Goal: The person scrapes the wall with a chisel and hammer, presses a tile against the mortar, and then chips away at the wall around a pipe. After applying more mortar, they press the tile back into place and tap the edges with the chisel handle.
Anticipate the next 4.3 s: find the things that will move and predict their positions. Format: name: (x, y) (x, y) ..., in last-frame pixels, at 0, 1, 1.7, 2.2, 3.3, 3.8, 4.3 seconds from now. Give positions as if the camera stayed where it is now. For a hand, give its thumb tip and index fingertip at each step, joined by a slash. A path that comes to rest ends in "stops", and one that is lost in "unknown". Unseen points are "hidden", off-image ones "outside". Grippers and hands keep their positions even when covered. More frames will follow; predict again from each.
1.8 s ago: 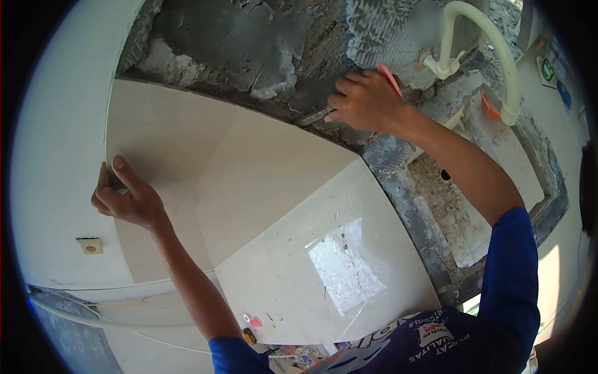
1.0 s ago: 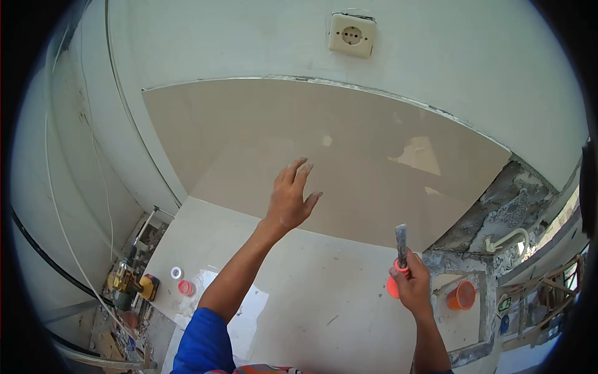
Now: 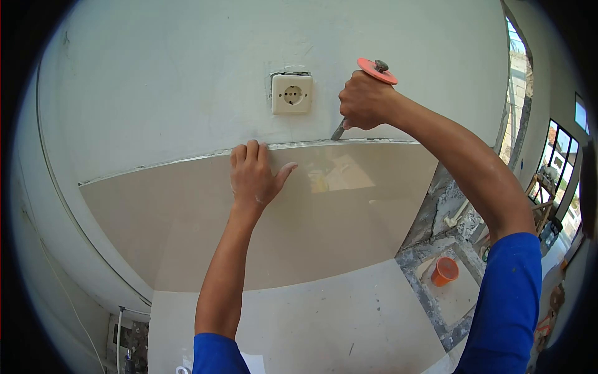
chisel with orange grip and guard: (361, 99) (354, 98) (364, 147) (365, 63) (334, 95) (333, 86) (339, 97)
left hand: (290, 166)/(265, 145) (312, 165)/(288, 143) (389, 191)/(369, 179) (311, 166)/(284, 132) (304, 173)/(282, 142) stops
right hand: (354, 125)/(375, 111) (344, 123)/(362, 106) (408, 171)/(421, 142) (361, 28)/(369, 14) (323, 60)/(329, 65) (316, 60)/(324, 68) (323, 71)/(330, 78)

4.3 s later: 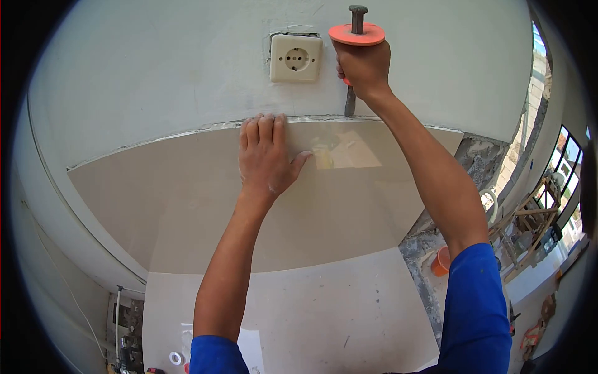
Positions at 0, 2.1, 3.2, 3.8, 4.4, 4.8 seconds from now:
chisel with orange grip and guard: (354, 65) (398, 113) (440, 93) (412, 241) (394, 318) (500, 95)
left hand: (306, 153)/(283, 116) (307, 152)/(287, 118) (310, 151)/(287, 116) (457, 221)/(442, 166) (420, 310)/(424, 269) (374, 137)/(363, 100)
right hand: (336, 32)/(344, 42) (393, 57)/(401, 73) (425, 78)/(433, 79) (396, 240)/(398, 236) (387, 308)/(387, 302) (500, 60)/(505, 71)

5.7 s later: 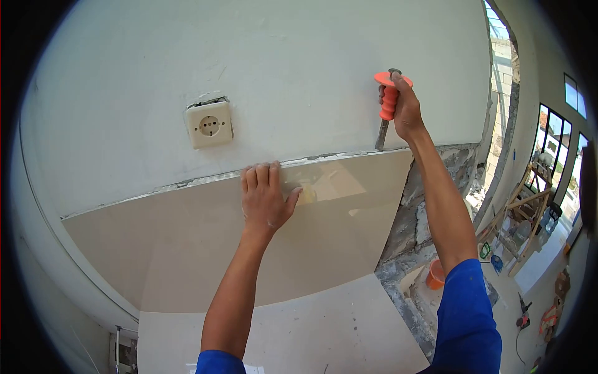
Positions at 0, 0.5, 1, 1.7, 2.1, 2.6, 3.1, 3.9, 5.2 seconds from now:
chisel with orange grip and guard: (389, 107) (396, 72) (398, 91) (394, 92) (411, 135) outside outside hidden hidden
left hand: (297, 189)/(275, 164) (298, 187)/(277, 163) (299, 185)/(277, 163) (296, 187)/(275, 164) (295, 191)/(274, 165) outside outside unknown
right hand: (395, 74)/(384, 86) (406, 34)/(397, 40) (410, 53)/(396, 61) (416, 54)/(394, 66) (452, 94)/(412, 99) outside outside unknown

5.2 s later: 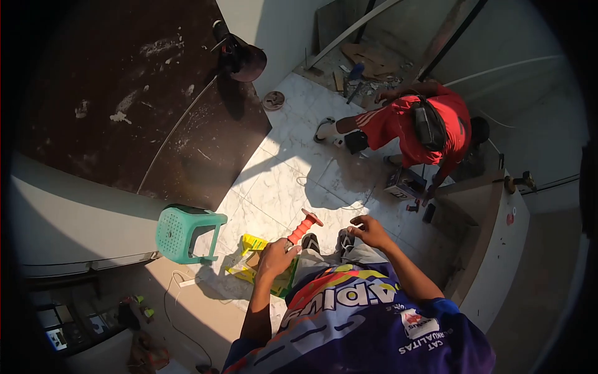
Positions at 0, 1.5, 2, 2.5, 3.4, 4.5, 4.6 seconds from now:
chisel with orange grip and guard: (299, 232) (259, 229) (240, 177) hidden hidden (263, 157) (293, 163)
metal-handled hammer: hidden (344, 85) (344, 85) (344, 85) (345, 85) (350, 155) (381, 196)
left hand: (299, 248)/(288, 248) (270, 230)/(266, 239) (249, 173)/(246, 183) (288, 129)/(286, 135) (288, 126)/(284, 132) (262, 162)/(256, 162) (295, 171)/(290, 168)
right hand: (347, 229)/(353, 224) (327, 158)/(333, 161) (318, 102)/(321, 105) (345, 100)/(347, 100) (343, 87)/(343, 90) (343, 149)/(334, 161) (371, 188)/(364, 197)

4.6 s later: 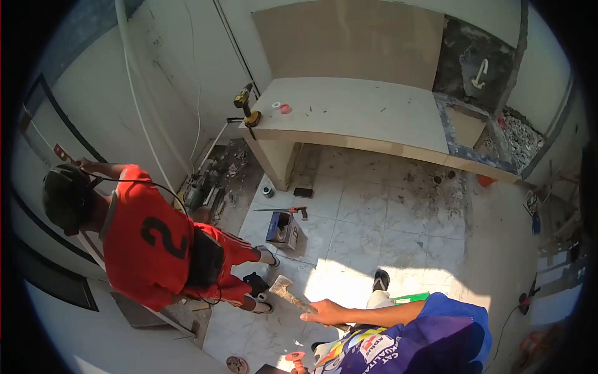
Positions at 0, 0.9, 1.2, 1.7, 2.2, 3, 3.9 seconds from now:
chisel with orange grip and guard: (298, 364) (431, 129) (441, 110) (456, 106) (449, 104) (454, 83) (455, 82)
metal-handled hammer: (306, 306) (470, 149) (470, 123) (476, 111) (472, 112) (465, 102) (472, 95)
left hand: (305, 362)/(303, 364) (435, 132)/(433, 130) (444, 113)/(441, 107) (457, 107)/(459, 106) (451, 106)/(453, 104) (456, 87)/(458, 86) (457, 85)/(459, 83)
right hand: (302, 319)/(311, 317) (468, 151)/(466, 158) (467, 125)/(467, 127) (474, 111)/(473, 113) (469, 111)/(468, 113) (463, 101)/(462, 103) (474, 96)/(472, 97)

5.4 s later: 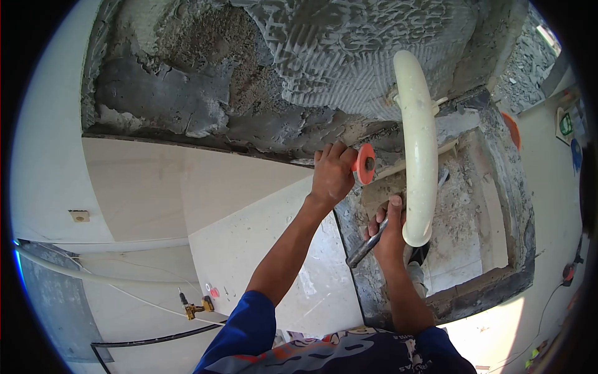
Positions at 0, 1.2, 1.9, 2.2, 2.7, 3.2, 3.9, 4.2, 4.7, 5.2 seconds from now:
chisel with orange grip and guard: (346, 164) (342, 160) (342, 159) (342, 159) (341, 160) (346, 174) (324, 179) (362, 188) (356, 168) (357, 164)
metal-handled hammer: (385, 224) (394, 237) (393, 224) (387, 230) (379, 205) (391, 225) (390, 238) (404, 239) (413, 230) (393, 218)
left hand: (350, 169)/(355, 161) (350, 164)/(351, 155) (347, 164)/(352, 155) (347, 166)/(352, 156) (347, 164)/(355, 154) (355, 175)/(363, 169) (344, 184)/(346, 172) (372, 191)/(374, 184) (364, 174)/(365, 165) (361, 168)/(364, 157)
right hand: (388, 198)/(381, 203) (411, 207)/(403, 210) (395, 193)/(390, 197) (389, 194)/(386, 200) (371, 197)/(374, 205) (392, 200)/(388, 206) (395, 216)/(389, 220) (417, 214)/(406, 223) (426, 207)/(416, 214) (407, 190)/(399, 199)

